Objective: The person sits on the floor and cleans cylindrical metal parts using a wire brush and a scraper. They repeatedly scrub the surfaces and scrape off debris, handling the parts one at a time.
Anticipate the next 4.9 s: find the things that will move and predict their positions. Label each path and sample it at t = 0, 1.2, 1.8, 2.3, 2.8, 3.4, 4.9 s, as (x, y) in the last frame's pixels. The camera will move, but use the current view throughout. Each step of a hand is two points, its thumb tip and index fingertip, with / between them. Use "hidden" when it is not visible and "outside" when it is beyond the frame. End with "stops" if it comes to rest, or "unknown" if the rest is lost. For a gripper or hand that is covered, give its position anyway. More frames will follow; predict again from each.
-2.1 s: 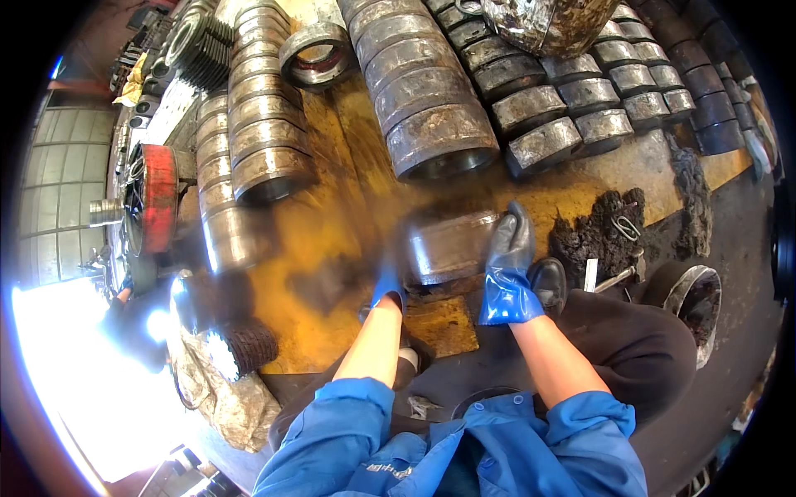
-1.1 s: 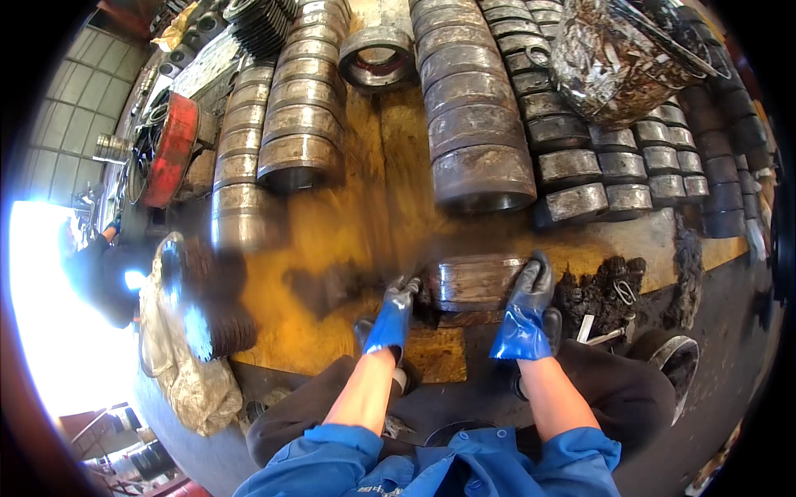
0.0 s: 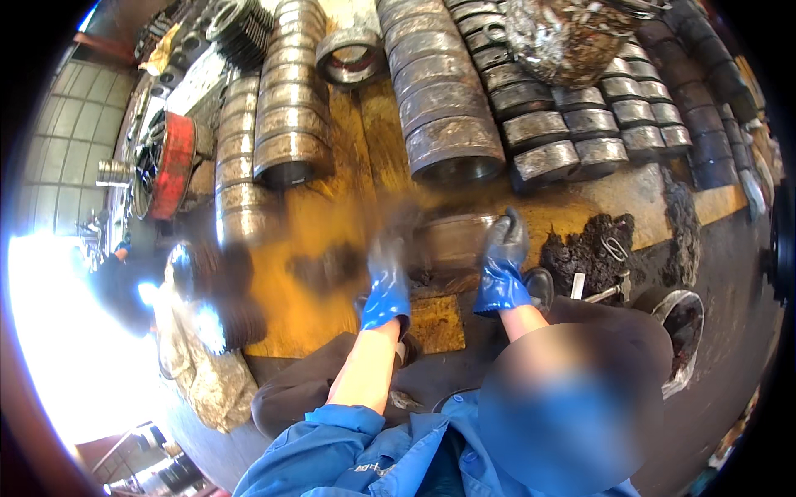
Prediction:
steel bearing ring: (455, 244) (466, 267) (453, 236) (448, 234) (440, 233) (444, 236) (456, 244)
dark greasy rag wad: (400, 226) (487, 205) (464, 222) (485, 215) (455, 209) (471, 209) (476, 204)
left hand: (385, 237)/(389, 230) (446, 201)/(445, 167) (381, 242)/(382, 234) (404, 228)/(402, 217) (394, 227)/(393, 216) (396, 229)/(392, 221) (403, 228)/(397, 221)
right hand: (506, 218)/(512, 209) (518, 190)/(491, 183) (420, 234)/(426, 205) (475, 224)/(478, 208) (441, 223)/(447, 209) (469, 222)/(468, 209) (475, 224)/(478, 199)

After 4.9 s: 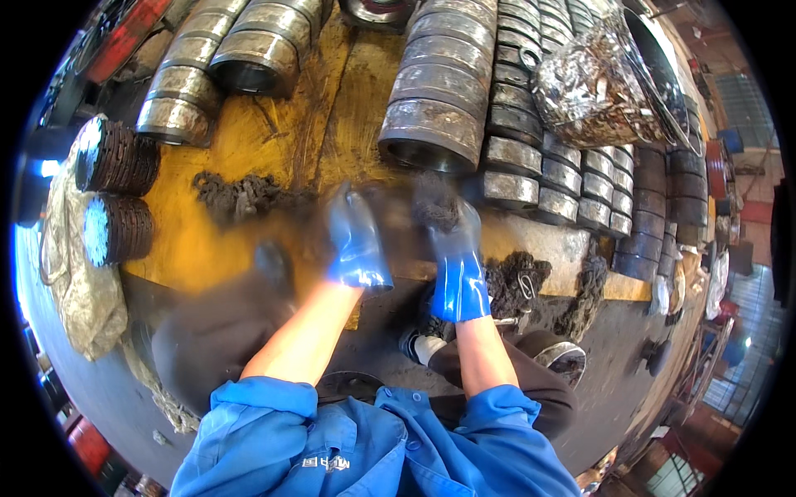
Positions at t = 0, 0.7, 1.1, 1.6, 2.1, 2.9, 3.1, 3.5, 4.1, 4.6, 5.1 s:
steel bearing ring: (396, 230) (407, 229) (412, 228) (414, 228) (413, 225) (407, 221) (419, 219) (398, 232) (425, 228) (409, 220) (397, 229)
dark greasy rag wad: (435, 201) (418, 203) (480, 224) (476, 231) (456, 228) (456, 211) (435, 219) (348, 217) (358, 221) (454, 194) (457, 212)
left hand: (352, 194)/(347, 183) (352, 197)/(343, 187) (352, 200)/(348, 191) (348, 201)/(346, 191) (354, 200)/(354, 192) (356, 199)/(351, 189) (357, 198)/(358, 190) (336, 214)/(344, 203) (334, 211)/(332, 211) (358, 227)/(354, 226) (351, 200)/(350, 193)
right hand: (425, 219)/(440, 198) (426, 228)/(435, 200) (459, 252)/(456, 242) (454, 240)/(448, 233) (454, 260)/(452, 248) (437, 248)/(436, 234) (424, 254)/(424, 238) (366, 235)/(368, 216) (369, 229)/(368, 211) (446, 226)/(454, 206) (453, 235)/(456, 219)

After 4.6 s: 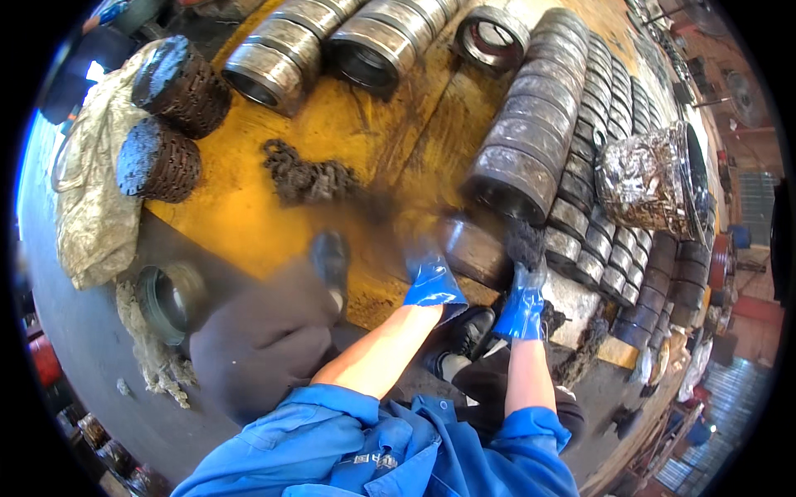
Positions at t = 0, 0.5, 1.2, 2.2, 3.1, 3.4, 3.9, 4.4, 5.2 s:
steel bearing ring: (473, 252) (474, 256) (475, 275) (465, 267) (467, 267) (466, 266) (468, 267) (453, 262) (458, 260)
dark greasy rag wad: (525, 244) (518, 258) (477, 222) (509, 211) (458, 204) (454, 226) (466, 267) (460, 204) (439, 195)
left hand: (431, 246)/(424, 243) (446, 222)/(441, 215) (445, 211)/(445, 193) (429, 204)/(429, 190) (428, 206)/(432, 193) (428, 202)/(429, 189) (446, 214)/(440, 198) (428, 205)/(430, 197) (434, 212)/(432, 197)
right hand: (512, 267)/(520, 253) (511, 276)/(515, 263) (468, 239)/(472, 218) (503, 220)/(511, 204) (459, 218)/(463, 196) (450, 253)/(450, 235) (460, 280)/(462, 266) (465, 215)/(462, 202) (443, 223)/(437, 205)

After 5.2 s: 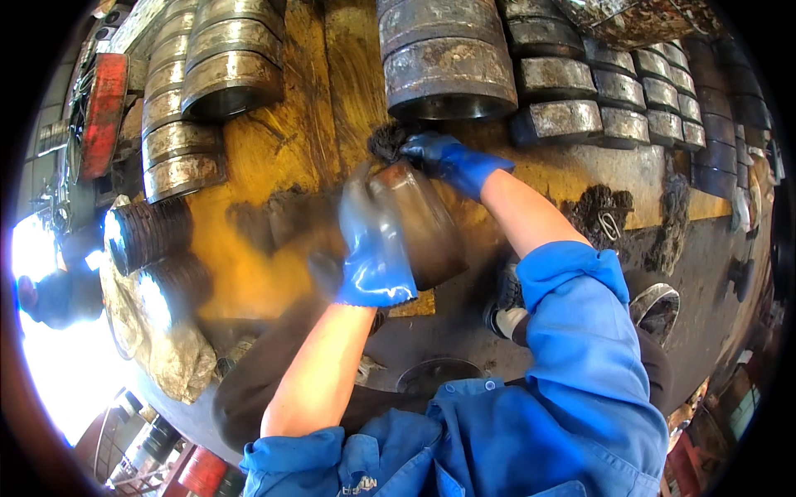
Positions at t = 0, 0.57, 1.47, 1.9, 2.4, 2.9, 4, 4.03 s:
dark greasy rag wad: (392, 142) (459, 186) (411, 143) (464, 197) (484, 158) (705, 172) (653, 228) (653, 228)
left hand: (370, 182)/(359, 167) (370, 173)/(361, 157) (362, 177)/(354, 160) (373, 174)/(362, 161) (364, 173)/(354, 156) (86, 227)/(94, 197) (250, 326)/(237, 317) (251, 321)/(237, 313)
right hand: (416, 167)/(398, 152) (463, 228)/(461, 212) (420, 167)/(410, 153) (459, 227)/(462, 219) (519, 236)/(510, 207) (757, 280)/(752, 228) (466, 176)/(480, 149) (447, 185)/(461, 155)

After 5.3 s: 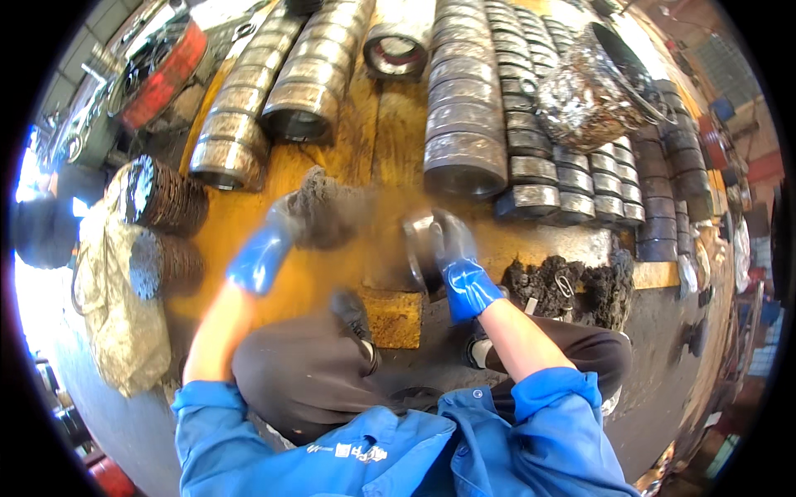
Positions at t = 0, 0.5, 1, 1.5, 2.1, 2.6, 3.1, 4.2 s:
dark stringy rag: (328, 209) (412, 253) (421, 235) (383, 206) (405, 194) (432, 249) (392, 204) (433, 260)
left hand: (317, 201)/(322, 192) (408, 260)/(418, 234) (419, 246)/(416, 213) (378, 204)/(372, 199) (406, 203)/(399, 201) (438, 257)/(454, 235) (383, 202)/(372, 192) (449, 295)/(461, 285)
right hand: (439, 225)/(443, 211) (529, 180)/(541, 176) (526, 185)/(541, 175) (531, 184)/(544, 175) (528, 182)/(541, 172) (532, 184)/(545, 175) (531, 185)/(546, 176) (577, 206)/(582, 194)

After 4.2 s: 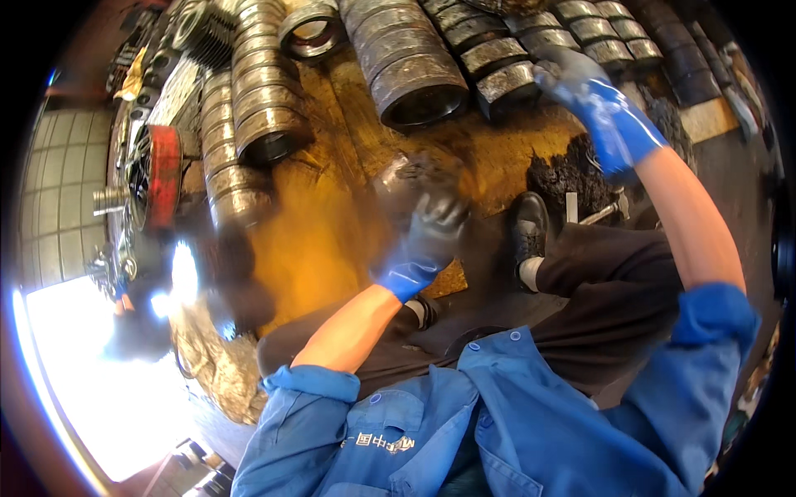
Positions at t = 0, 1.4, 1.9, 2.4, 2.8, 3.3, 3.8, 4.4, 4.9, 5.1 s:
dark stringy rag: (429, 199) (458, 238) (391, 172) (326, 113) (328, 99) (436, 60) (477, 93) (414, 153) (411, 137) (422, 154)
left hand: (459, 227)/(467, 212) (473, 257)/(469, 247) (363, 167)/(369, 153) (299, 136)/(291, 112) (315, 112)/(298, 84) (314, 111)/(334, 48) (378, 157)/(374, 146) (399, 177)/(392, 167) (395, 166)/(385, 159) (399, 170)/(384, 162)
right hand: (538, 69)/(541, 53) (567, 41)/(576, 42) (552, 39)/(560, 39) (424, 61)/(431, 52) (388, 117)/(394, 99) (415, 70)/(420, 51) (448, 109)/(444, 80) (413, 177)/(414, 161) (403, 159)/(413, 157) (413, 192)/(415, 172)

